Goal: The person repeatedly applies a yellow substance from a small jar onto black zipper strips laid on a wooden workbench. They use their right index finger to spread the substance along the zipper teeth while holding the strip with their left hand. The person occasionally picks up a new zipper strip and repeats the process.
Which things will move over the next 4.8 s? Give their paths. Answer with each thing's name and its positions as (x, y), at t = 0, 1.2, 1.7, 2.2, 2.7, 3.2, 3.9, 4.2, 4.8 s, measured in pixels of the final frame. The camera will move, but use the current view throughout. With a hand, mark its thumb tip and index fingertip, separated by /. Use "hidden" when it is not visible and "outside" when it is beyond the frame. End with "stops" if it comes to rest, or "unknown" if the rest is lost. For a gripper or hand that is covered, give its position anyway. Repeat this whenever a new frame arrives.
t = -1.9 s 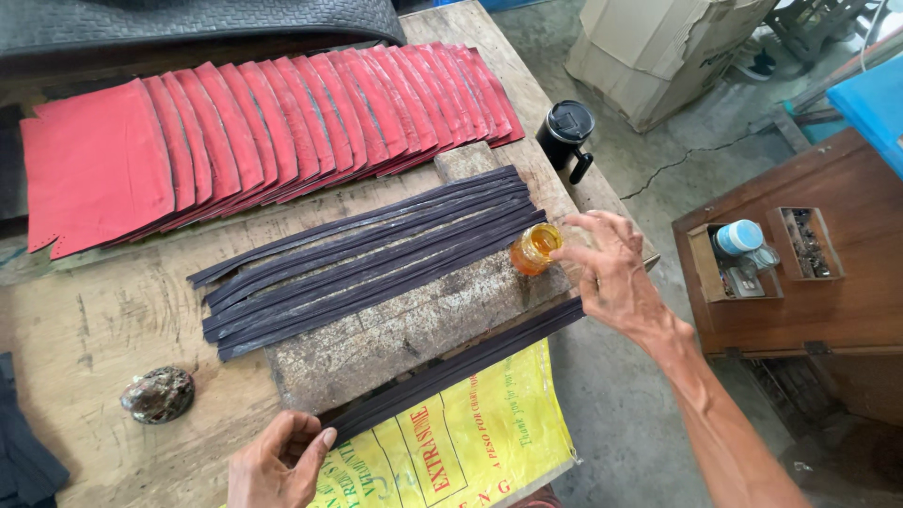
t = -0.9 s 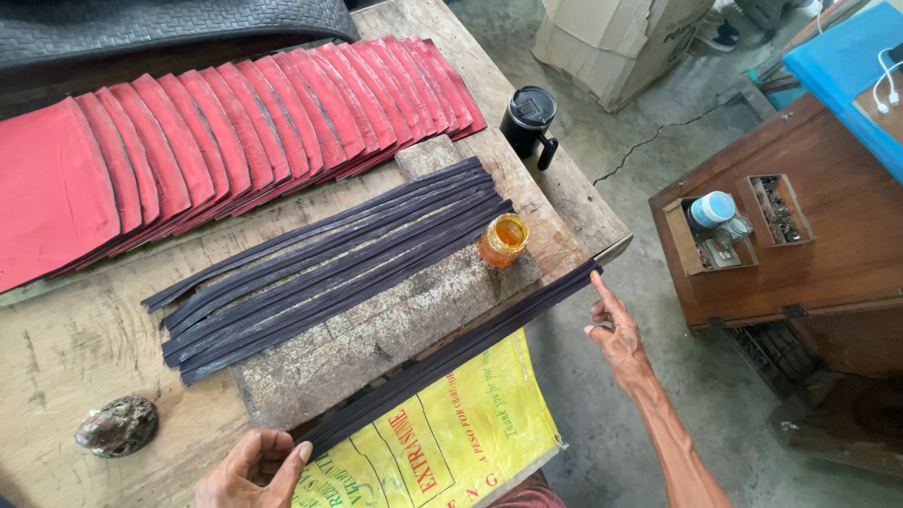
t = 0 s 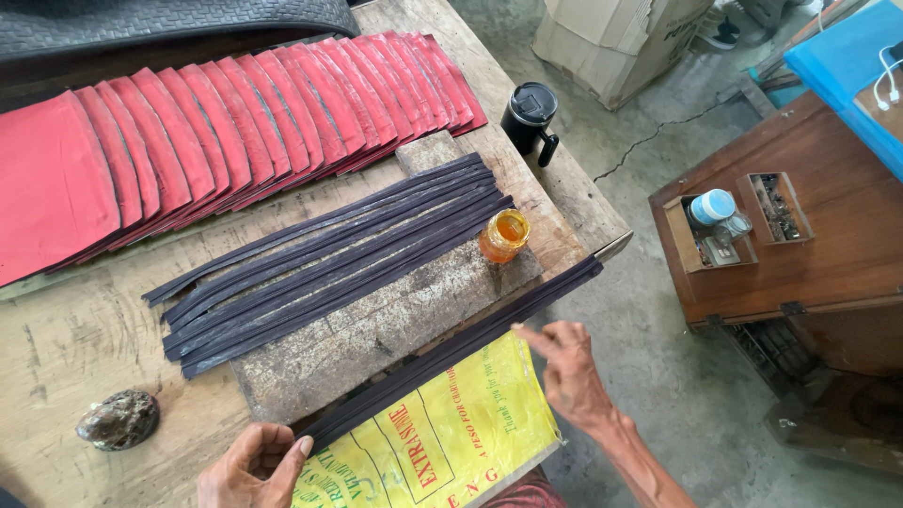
right hand: (560, 363)/(522, 324) (558, 253)/(523, 240) (531, 259)/(518, 243) (541, 303)/(514, 297) (532, 377)/(539, 310) (524, 397)/(519, 326) (507, 400)/(491, 342) (500, 398)/(473, 355) (531, 379)/(511, 329)

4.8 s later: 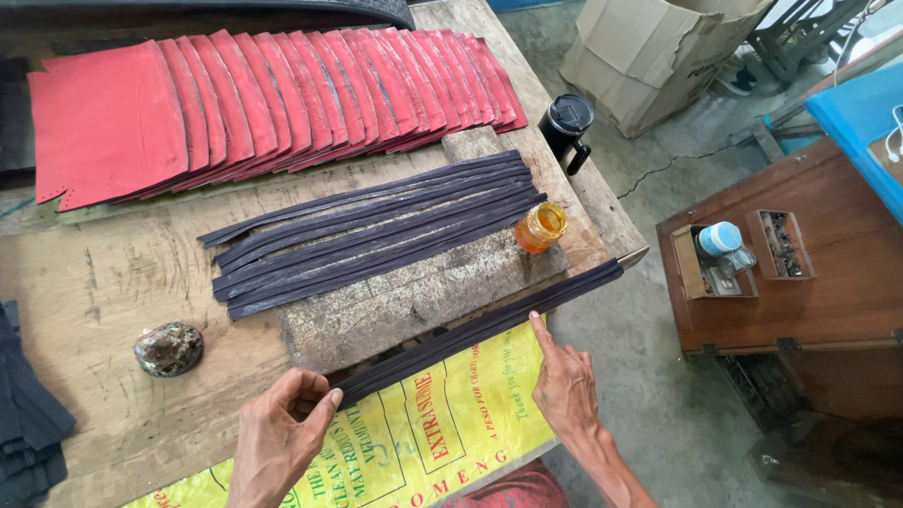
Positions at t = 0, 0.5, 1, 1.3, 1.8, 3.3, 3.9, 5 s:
right hand: (552, 363)/(540, 314) (559, 299)/(534, 291) (577, 249)/(547, 227) (596, 239)/(567, 221) (527, 376)/(525, 329) (484, 400)/(453, 353) (592, 330)/(568, 307) (566, 241)/(564, 225)

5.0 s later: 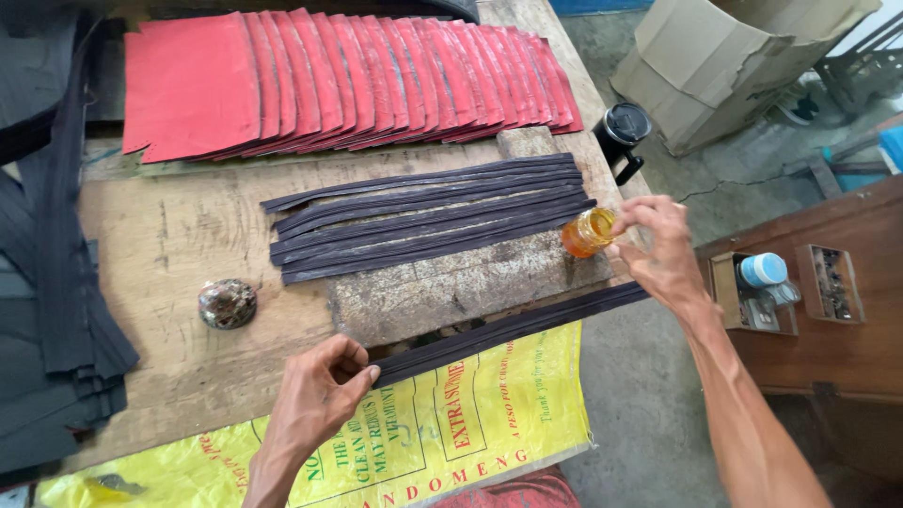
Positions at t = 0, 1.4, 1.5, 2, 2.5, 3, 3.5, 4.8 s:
right hand: (618, 247)/(618, 230) (446, 434)/(434, 367) (442, 435)/(435, 365) (449, 425)/(454, 356) (432, 436)/(388, 375) (614, 259)/(608, 240) (616, 249)/(608, 235) (436, 433)/(402, 369)

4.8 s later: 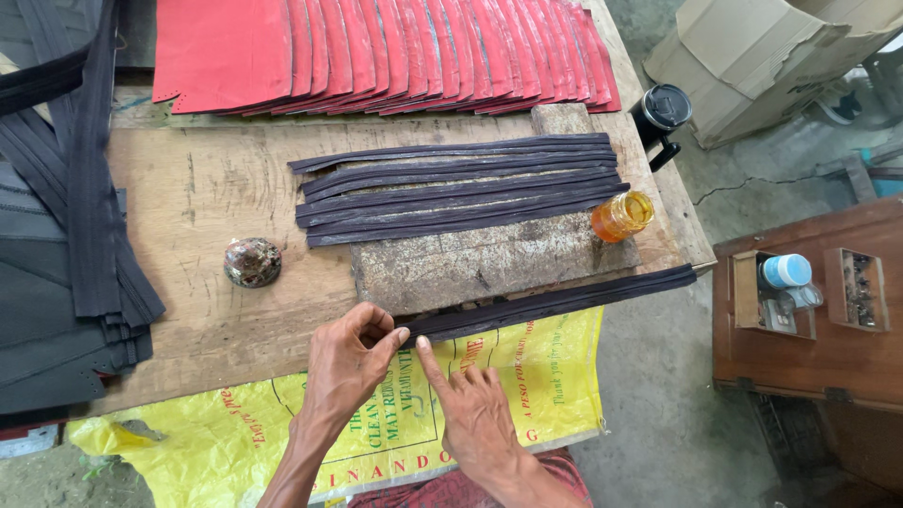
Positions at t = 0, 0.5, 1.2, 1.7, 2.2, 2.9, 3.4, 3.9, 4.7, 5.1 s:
left hand: (403, 332)/(389, 332) (403, 332)/(389, 333) (403, 333)/(387, 334) (405, 332)/(393, 331) (401, 334)/(389, 331) (386, 338)/(373, 333) stops
right hand: (455, 406)/(426, 340) (465, 406)/(439, 338) (583, 290)/(569, 293) (658, 245)/(631, 221) (769, 222)/(754, 219) (678, 338)/(687, 279) (671, 345)/(664, 283) (647, 330)/(629, 292) (698, 284)/(679, 259) (692, 231)/(658, 217)

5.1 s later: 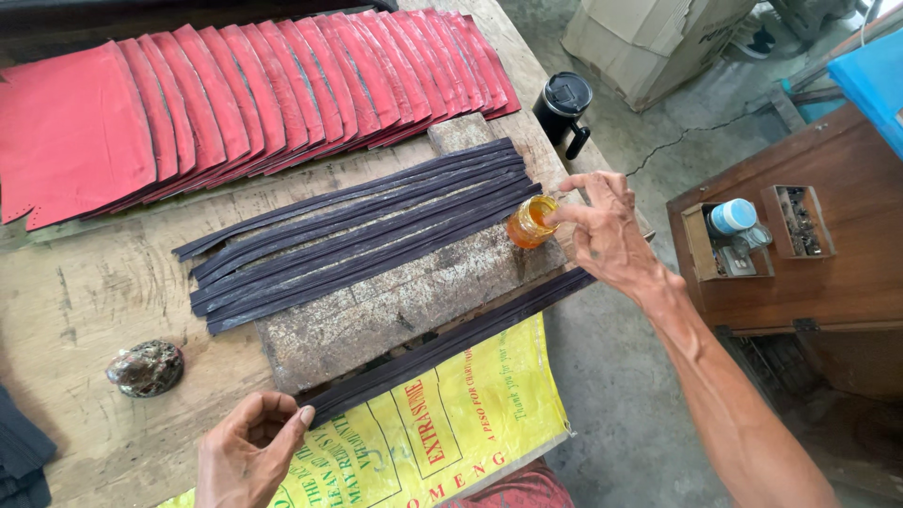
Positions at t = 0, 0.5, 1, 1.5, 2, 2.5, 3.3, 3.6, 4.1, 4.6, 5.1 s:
black zipper strip: (468, 334) (463, 334) (463, 336) (464, 339) (462, 339) (462, 340) (464, 342) (459, 346) (457, 348) (455, 347) (450, 344)
right hand: (586, 233)/(550, 226) (592, 226)/(566, 237) (534, 379)/(544, 309) (526, 382)/(533, 314) (539, 383)/(534, 313) (506, 388)/(471, 351) (587, 230)/(555, 221) (647, 257)/(632, 265) (515, 391)/(523, 328) (490, 416)/(473, 347) (474, 410)/(450, 355)

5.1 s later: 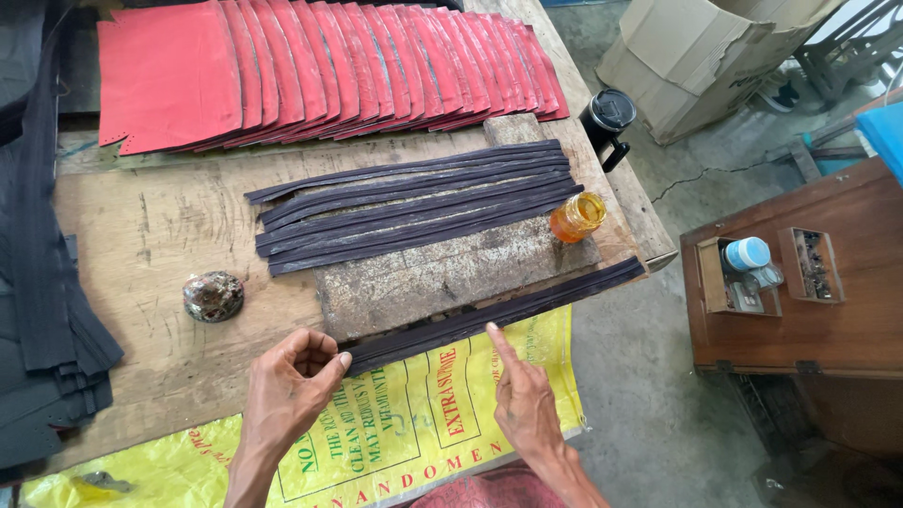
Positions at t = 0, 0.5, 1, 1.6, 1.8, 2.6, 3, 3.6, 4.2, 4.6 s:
right hand: (507, 383)/(493, 327) (477, 401)/(449, 342) (513, 381)/(495, 329) (624, 237)/(597, 220) (626, 228)/(595, 221) (434, 435)/(457, 350) (417, 435)/(446, 350) (413, 417)/(447, 346) (406, 434)/(389, 366) (410, 432)/(365, 372)

